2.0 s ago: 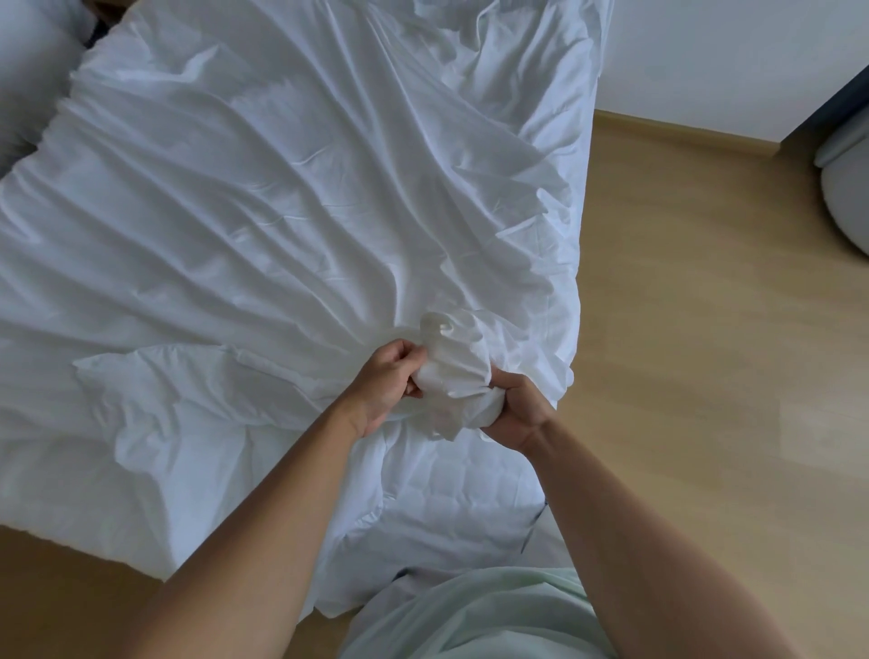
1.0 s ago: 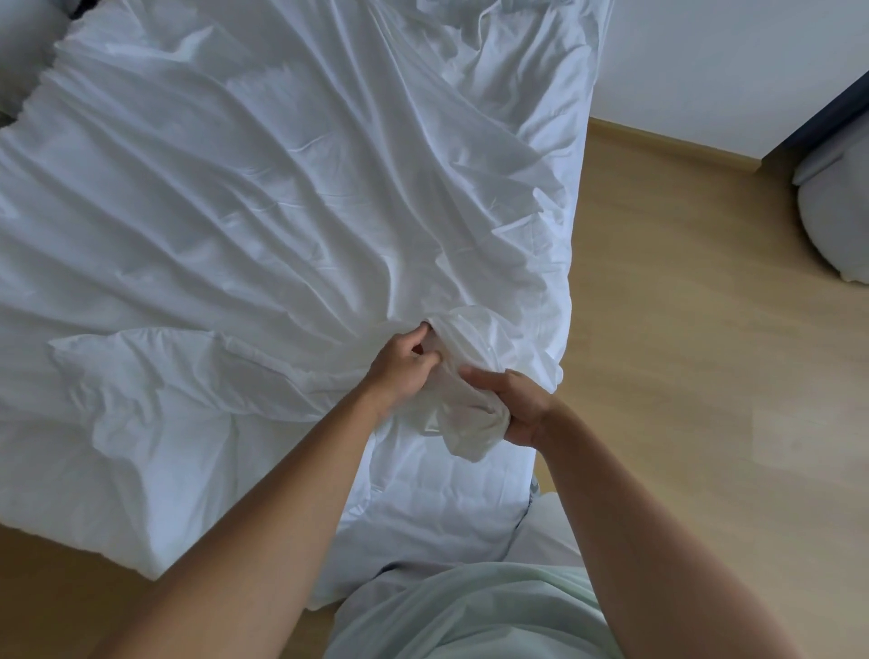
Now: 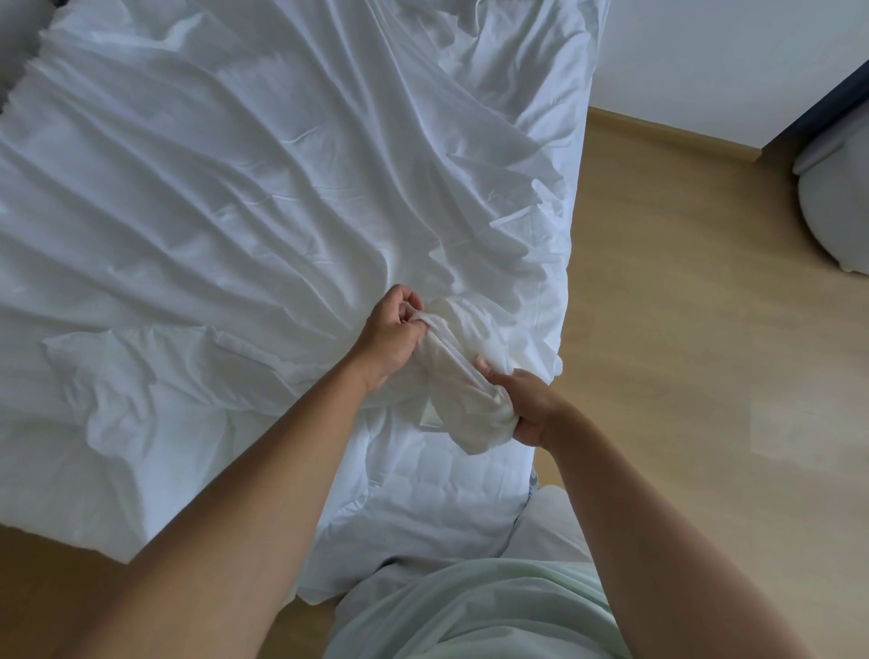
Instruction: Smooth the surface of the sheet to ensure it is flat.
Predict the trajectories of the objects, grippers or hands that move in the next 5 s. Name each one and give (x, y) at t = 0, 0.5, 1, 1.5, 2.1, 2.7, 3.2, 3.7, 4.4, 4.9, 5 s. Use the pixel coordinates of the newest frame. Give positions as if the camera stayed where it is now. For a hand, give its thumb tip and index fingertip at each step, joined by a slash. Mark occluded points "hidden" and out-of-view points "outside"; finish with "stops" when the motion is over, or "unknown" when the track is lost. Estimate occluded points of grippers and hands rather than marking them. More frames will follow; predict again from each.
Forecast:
white duvet with cover sheet: (292, 224) (300, 229) (297, 233) (291, 239) (296, 230) (317, 233) (312, 234) (297, 228) (280, 231) stops
left hand: (421, 326)/(422, 314) (430, 307)/(435, 304) (461, 384)/(446, 370) (440, 348)/(437, 352) (430, 347)/(431, 346) (422, 383)/(418, 364) (374, 344)/(335, 339) (362, 325)/(350, 343) (353, 327)/(358, 345) (353, 337)/(362, 349) (352, 339)/(360, 352)
right hand: (469, 363)/(460, 378) (482, 398)/(457, 376) (474, 365)/(451, 363) (485, 363)/(485, 356) (459, 391)/(428, 379) (399, 381)/(406, 359) (402, 358)/(405, 338) (446, 332)/(464, 337) (457, 295)/(474, 305) (481, 395)/(452, 353) (495, 392)/(478, 342)

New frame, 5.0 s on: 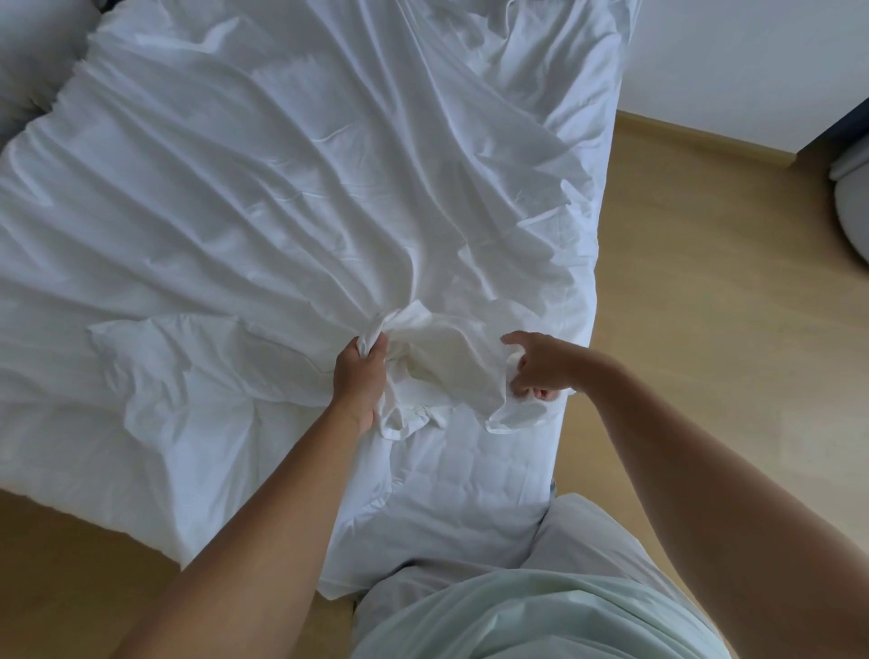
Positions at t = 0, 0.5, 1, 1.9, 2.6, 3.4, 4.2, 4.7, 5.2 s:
white duvet with cover sheet: (319, 224) (332, 229) (325, 236) (202, 255) (257, 253) (299, 263) (298, 262) (297, 259) (293, 256)
left hand: (381, 332)/(388, 345) (385, 336)/(393, 345) (448, 404)/(465, 392) (266, 370)/(260, 347) (432, 417)/(432, 406) (441, 443)/(454, 440) (446, 456)/(465, 459) (414, 481)/(462, 463) (430, 447)/(431, 445)
right hand: (522, 390)/(505, 340) (560, 325)/(557, 330) (447, 366)/(460, 361) (415, 373)/(429, 380) (495, 411)/(474, 396) (448, 413)/(456, 425) (447, 461)/(474, 452) (447, 453)/(472, 451) (475, 435)/(459, 449)

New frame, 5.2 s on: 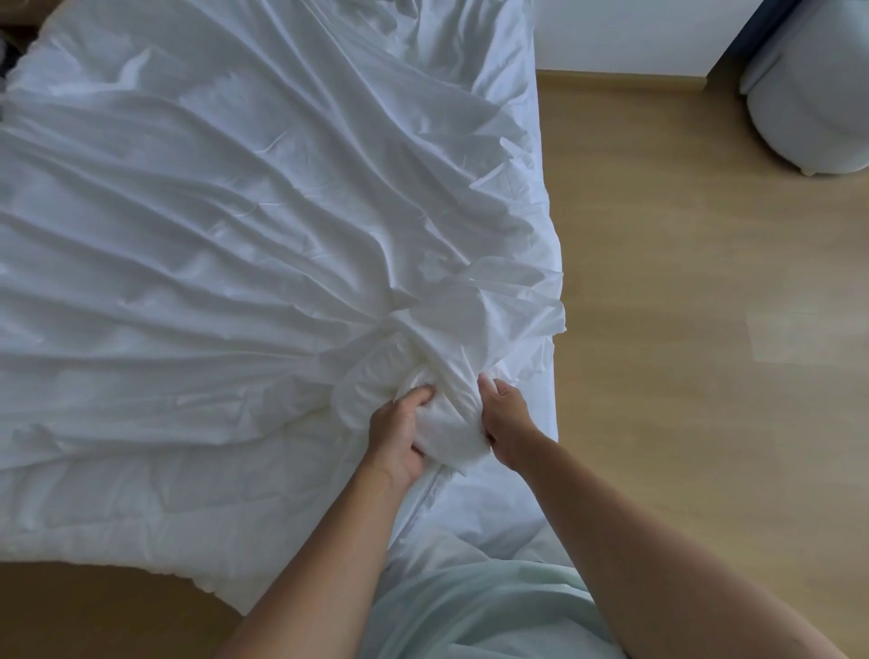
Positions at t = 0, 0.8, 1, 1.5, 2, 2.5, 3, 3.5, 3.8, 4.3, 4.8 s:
white duvet with cover sheet: (272, 251) (328, 284) (334, 288) (352, 344) (374, 420) (382, 431) (447, 393) (476, 388) (488, 380) (491, 375) (500, 376)
left hand: (440, 395)/(440, 396) (503, 411)/(493, 390) (497, 398)/(483, 398) (460, 567)/(467, 546) (536, 628)/(527, 615) (527, 657)/(494, 637) (525, 451)/(502, 455) (600, 475)/(595, 454) (536, 471)/(535, 450) (585, 427)/(572, 432) (627, 498)/(577, 456)
right hand: (477, 378)/(465, 396) (540, 416)/(530, 441) (543, 417)/(552, 440) (568, 427)/(568, 422) (609, 508)/(606, 497) (659, 466)/(650, 488) (675, 487)/(677, 512) (629, 510)/(627, 502) (631, 497)/(625, 485) (624, 501)/(618, 485) (641, 498)/(636, 500)

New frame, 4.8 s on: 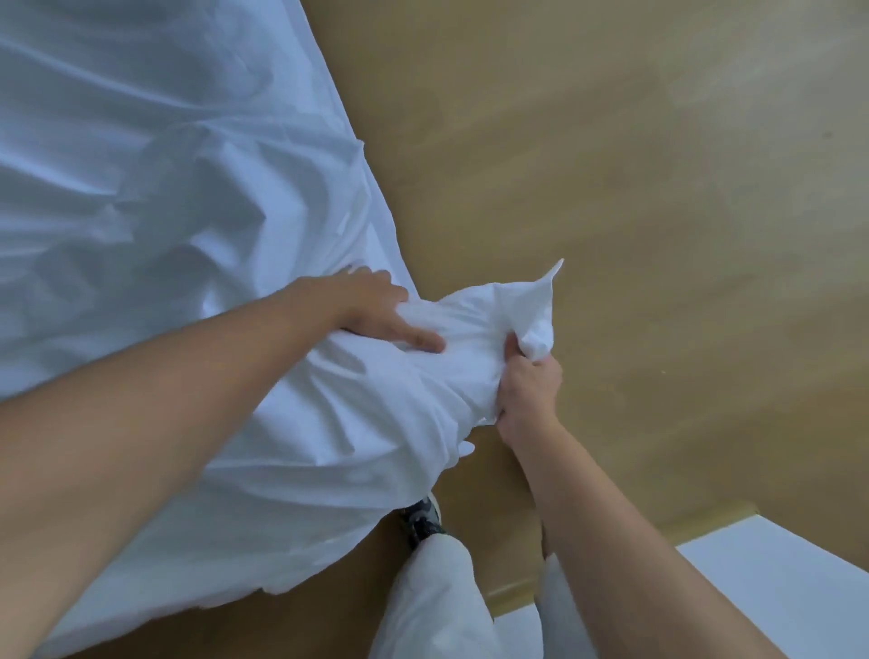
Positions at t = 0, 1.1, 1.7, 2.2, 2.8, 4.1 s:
white duvet with cover sheet: (183, 251) (83, 166) (150, 250) (190, 185) (224, 256) (82, 439)
left hand: (449, 346)/(409, 317) (238, 308)/(227, 296) (393, 168)/(401, 147) (286, 118)/(321, 110) (437, 228)/(472, 205) (263, 517)/(255, 525)
right hand: (504, 333)/(500, 338) (366, 365)/(382, 372) (517, 341)/(520, 371) (399, 284)/(414, 303) (546, 384)/(540, 415) (339, 520)/(375, 489)

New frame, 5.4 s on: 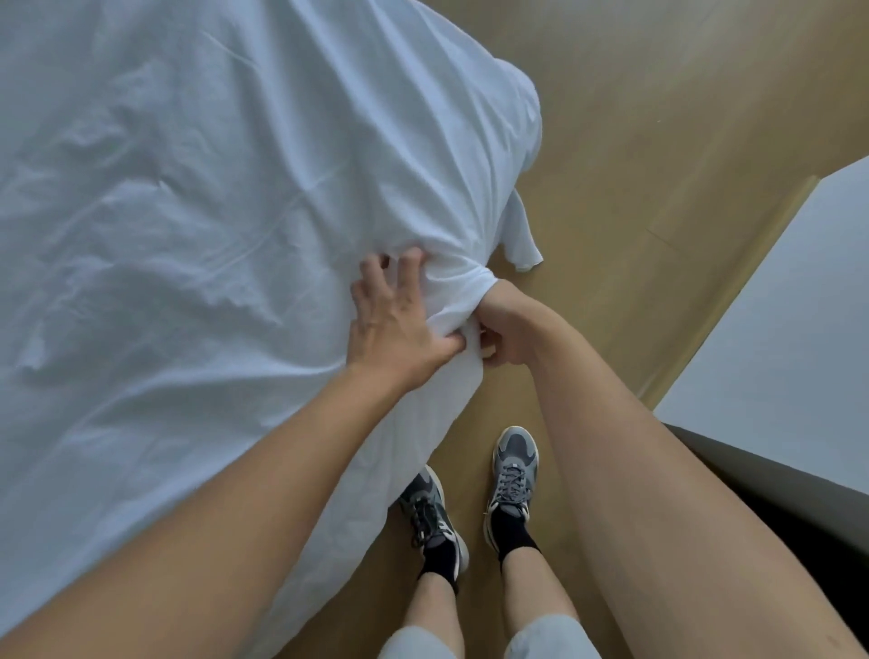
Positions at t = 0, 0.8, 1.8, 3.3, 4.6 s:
white duvet with cover sheet: (231, 231) (155, 233) (117, 242) (118, 290) outside
left hand: (466, 335)/(423, 261) (267, 254)/(279, 235) (218, 239)/(214, 251) (294, 294)/(282, 285) outside
right hand: (453, 307)/(451, 319) (446, 229)/(442, 224) (425, 344)/(424, 360) (368, 390)/(368, 408) (73, 658)/(120, 637)

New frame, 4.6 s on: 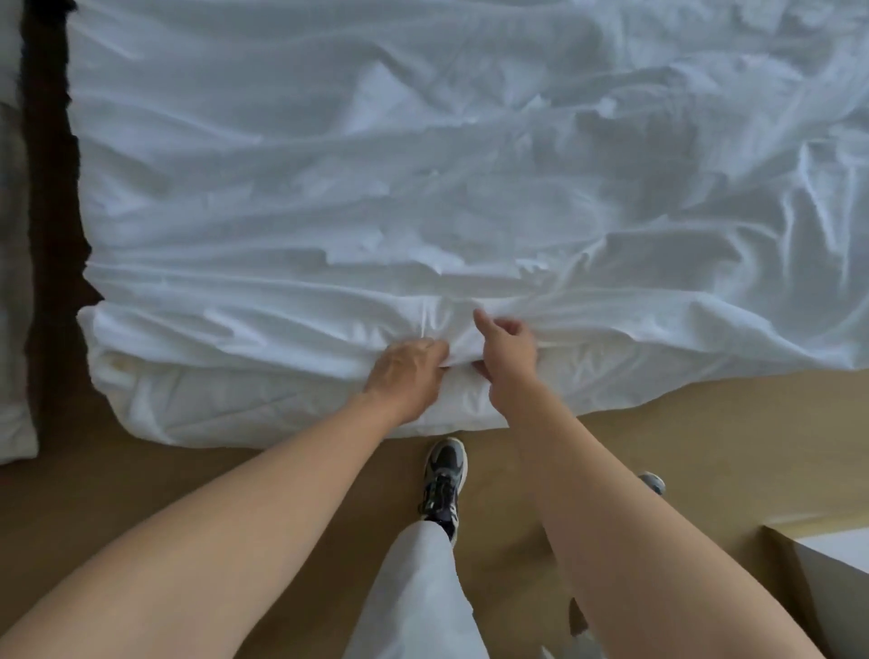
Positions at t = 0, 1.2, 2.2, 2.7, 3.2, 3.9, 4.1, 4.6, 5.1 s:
white duvet with cover sheet: (462, 190) (229, 249) (122, 243) (128, 227) (146, 199) (132, 197) (120, 193) (113, 187) (135, 202)
left hand: (438, 365)/(437, 368) (142, 322)/(127, 305) (46, 370)/(68, 348) (79, 293)/(34, 265) (88, 288)/(77, 270) (65, 296)/(72, 283) (76, 278)/(81, 265) (68, 279)/(68, 260) (76, 241)/(85, 238)
right hand: (474, 311)/(485, 326) (151, 370)/(165, 332) (79, 294)/(110, 310) (109, 301)/(63, 267) (99, 270)/(100, 267) (73, 278)/(84, 280) (52, 269)/(81, 276) (90, 256)/(95, 237) (92, 262)/(104, 253)

